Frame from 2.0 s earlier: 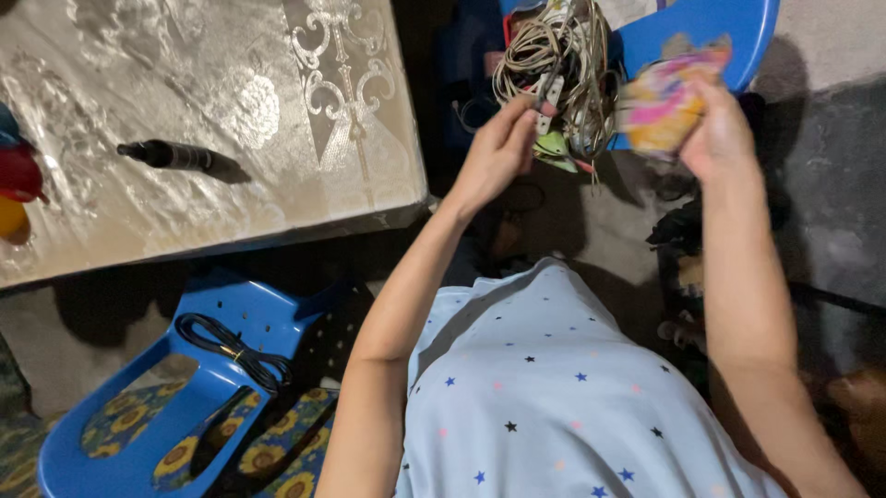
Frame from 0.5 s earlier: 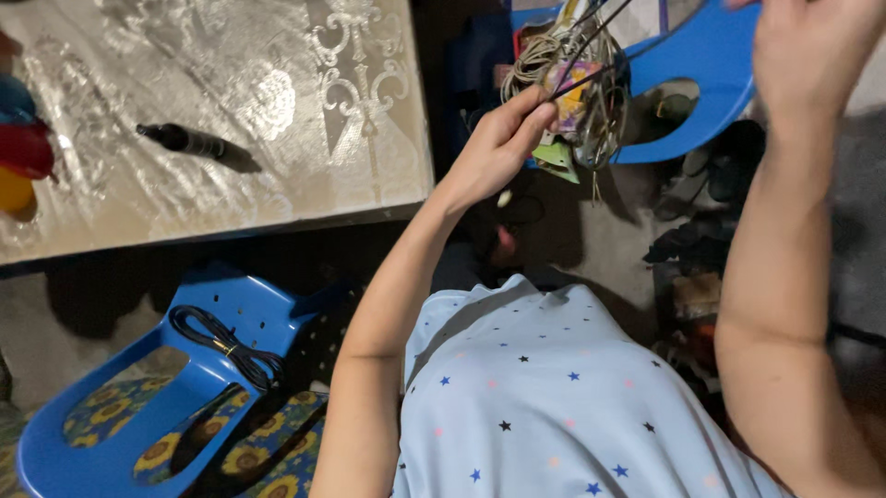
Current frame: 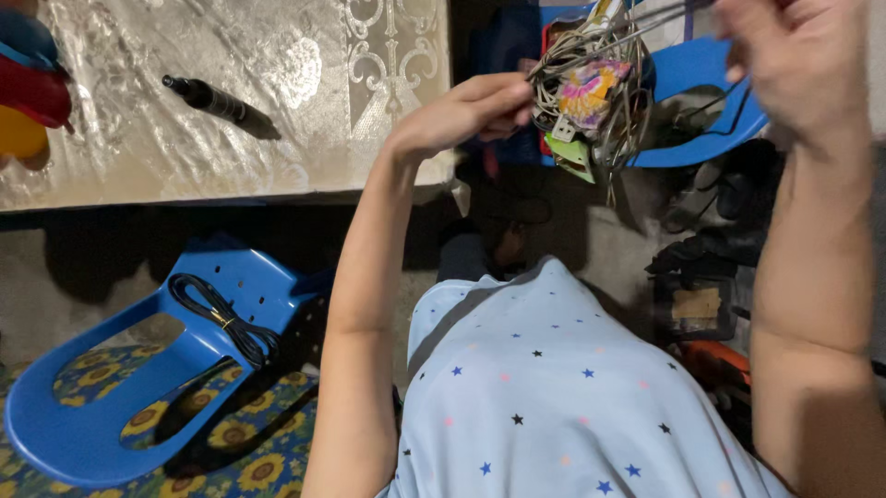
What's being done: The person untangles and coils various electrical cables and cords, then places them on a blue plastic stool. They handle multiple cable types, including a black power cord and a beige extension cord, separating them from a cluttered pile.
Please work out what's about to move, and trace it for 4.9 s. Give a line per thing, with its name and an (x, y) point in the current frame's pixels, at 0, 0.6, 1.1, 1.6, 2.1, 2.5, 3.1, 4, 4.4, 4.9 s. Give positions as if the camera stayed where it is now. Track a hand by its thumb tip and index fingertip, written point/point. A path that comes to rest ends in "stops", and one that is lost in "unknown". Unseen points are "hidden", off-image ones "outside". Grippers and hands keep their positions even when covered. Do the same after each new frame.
black cable with white and red plugs: (609, 41) (524, 103) (559, 91) (507, 41) (555, 76) outside (477, 14) (596, 46) outside (519, 24)
left hand: (529, 89)/(520, 122) (488, 34)/(509, 18) (515, 98)/(538, 121) (493, 38)/(512, 1) (504, 73)/(545, 110) outside outside/(513, 5) (546, 55)/(556, 88) (554, 2)/outside (571, 83)/(554, 26)
right hand: (721, 8)/(713, 34) (548, 164)/(554, 169) (610, 57)/(601, 58) (535, 177)/(539, 167) (585, 77)/(585, 74) (555, 151)/(562, 154) (618, 85)/(591, 98) (661, 47)/(589, 91) (560, 158)/(554, 163) (577, 188)/(563, 177)

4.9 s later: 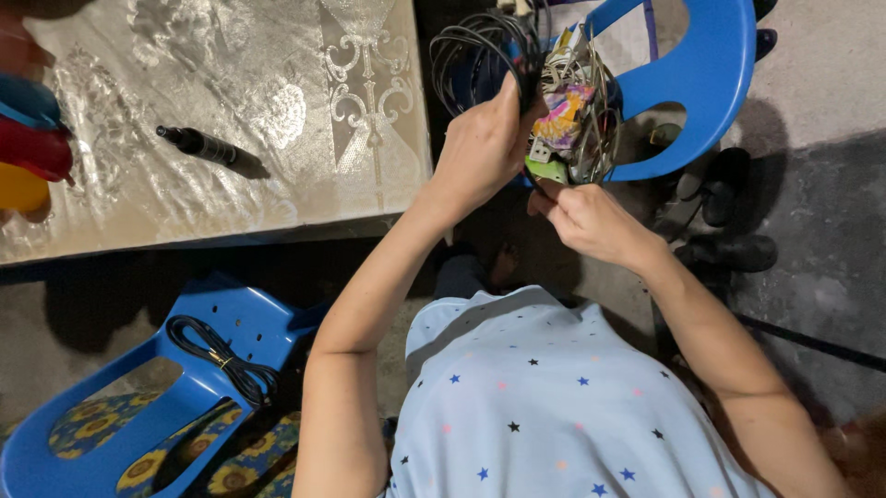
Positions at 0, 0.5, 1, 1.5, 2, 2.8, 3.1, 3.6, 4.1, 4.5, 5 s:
black cable with white and red plugs: (487, 62) (553, 128) (465, 63) (541, 129) (471, 68) (586, 156) (512, 52) (477, 95) (555, 174) (565, 171) (559, 138)
left hand: (538, 112)/(518, 63) (563, 144)/(552, 145) (437, 38)/(481, 57) (546, 134)/(543, 142) (470, 39)/(496, 66) (553, 158)/(554, 174) (513, 54)/(524, 61) (506, 146)/(506, 101) (523, 146)/(514, 177) (520, 136)/(513, 173) (535, 112)/(528, 143)
right hand: (553, 206)/(539, 198) (588, 160)/(600, 140) (552, 136)/(547, 147) (579, 136)/(583, 122) (569, 121)/(550, 145) (602, 101)/(597, 110) (580, 128)/(560, 148) (553, 197)/(552, 178) (619, 98)/(608, 85) (585, 101)/(572, 101) (572, 165)/(543, 135)

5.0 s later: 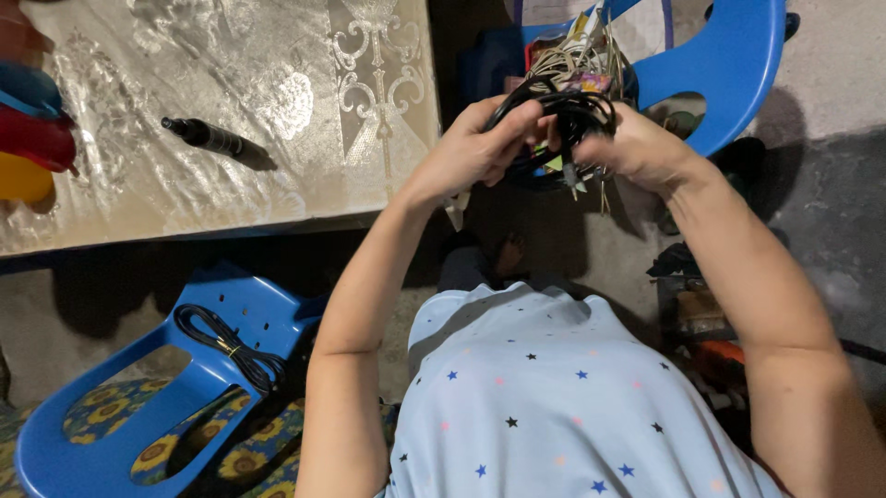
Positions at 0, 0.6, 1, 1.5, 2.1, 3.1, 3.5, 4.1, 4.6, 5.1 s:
colorful pink and yellow rag: (587, 87) (587, 87) (587, 87) (587, 87) (587, 87) (587, 87) (587, 87) (587, 87) (538, 162) (617, 163)
black cable with white and red plugs: (556, 131) (537, 118) (492, 137) (420, 269) (317, 353) (237, 375) (374, 269) stops
left hand: (532, 104)/(526, 136) (507, 97)/(520, 119) (444, 128)/(470, 154) (370, 250)/(398, 273) (327, 344)/(329, 334) (309, 366)/(276, 365) (314, 340)/(286, 341) (410, 297)/(405, 286) (582, 253)/(563, 227) (575, 214)/(574, 211)
right hand: (570, 159)/(540, 128) (562, 132)/(594, 69) (521, 143)/(534, 130) (463, 243)/(404, 198) (348, 315)/(337, 301) (286, 349)/(276, 326) (332, 325)/(321, 309) (460, 259)/(461, 272) (540, 185)/(557, 150) (603, 178)/(604, 140)

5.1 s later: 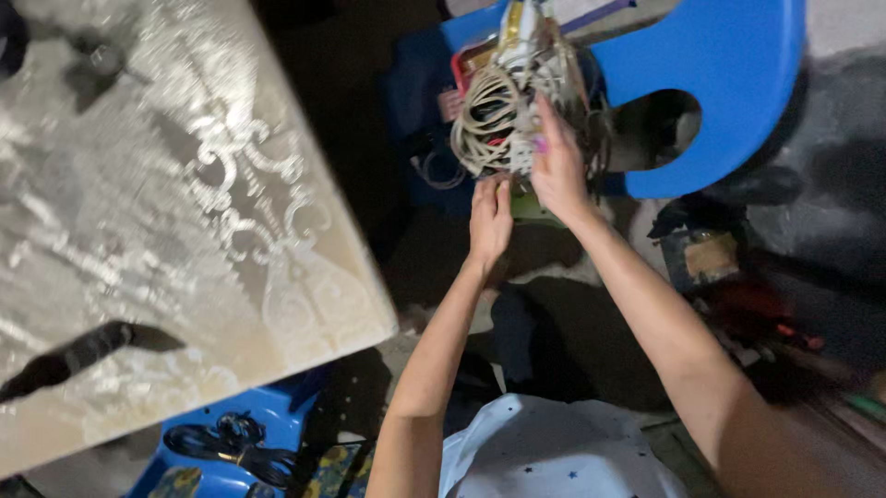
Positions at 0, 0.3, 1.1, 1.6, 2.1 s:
colorful pink and yellow rag: (550, 131) (683, 169) (701, 184) (746, 179) (826, 188)
translucent brownish speaker wire: (592, 118) (632, 117) (714, 93) (750, 113) (806, 110)
left hand: (506, 183)/(509, 177) (604, 153)/(596, 142) (692, 145)/(695, 141) (635, 126)/(633, 105) (632, 129)/(656, 104)
right hand: (542, 142)/(545, 93) (696, 157)/(716, 147) (677, 174)/(689, 154) (739, 173)/(755, 162) (835, 193)/(866, 177)

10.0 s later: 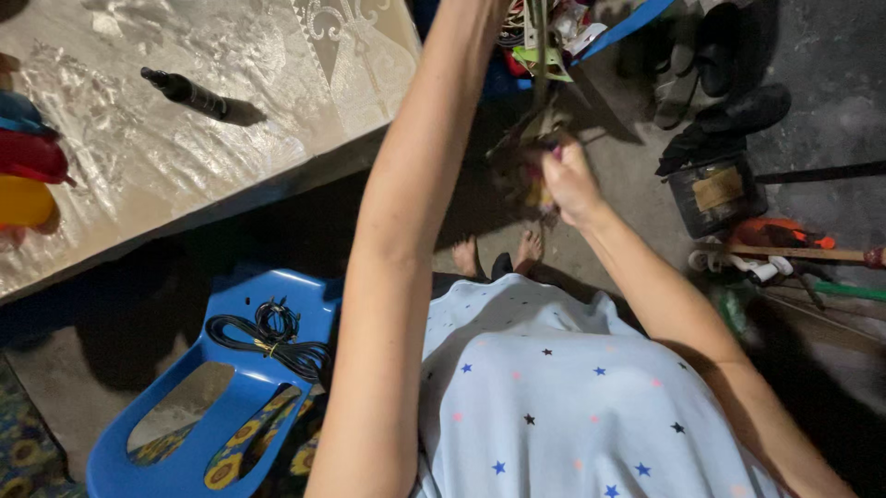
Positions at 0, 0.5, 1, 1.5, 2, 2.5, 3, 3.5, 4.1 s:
colorful pink and yellow rag: (533, 173) (585, 62) (572, 74) (633, 62) (600, 70) (550, 120) (577, 77) (665, 63) (684, 49)
translucent brownish speaker wire: (540, 76) (568, 107) (554, 104) (581, 107) (549, 73) (539, 88) (555, 127) (549, 145) (588, 123)
right hand: (528, 142)/(533, 129) (628, 5)/(629, 2) (586, 46)/(582, 45) outside/(635, 9) (614, 36)/(604, 51) (540, 113)/(536, 93) (598, 47)/(581, 50) (714, 1)/(684, 18) outside

